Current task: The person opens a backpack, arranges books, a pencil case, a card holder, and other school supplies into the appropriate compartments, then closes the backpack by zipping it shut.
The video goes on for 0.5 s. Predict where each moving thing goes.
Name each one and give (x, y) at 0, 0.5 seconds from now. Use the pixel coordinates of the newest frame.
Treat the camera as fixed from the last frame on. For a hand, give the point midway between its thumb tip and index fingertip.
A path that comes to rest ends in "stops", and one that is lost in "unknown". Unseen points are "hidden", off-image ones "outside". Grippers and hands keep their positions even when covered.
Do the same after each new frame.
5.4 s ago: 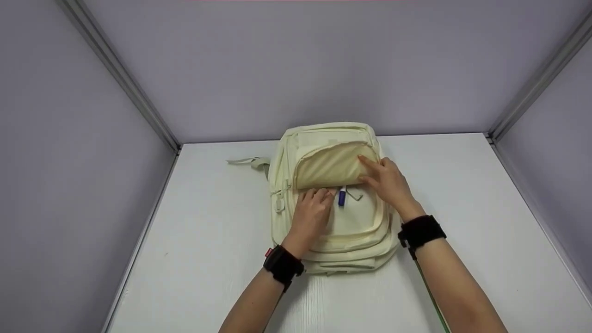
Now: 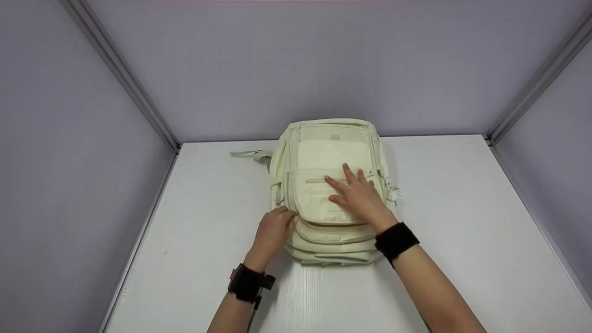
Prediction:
left hand: (295, 218) (304, 230)

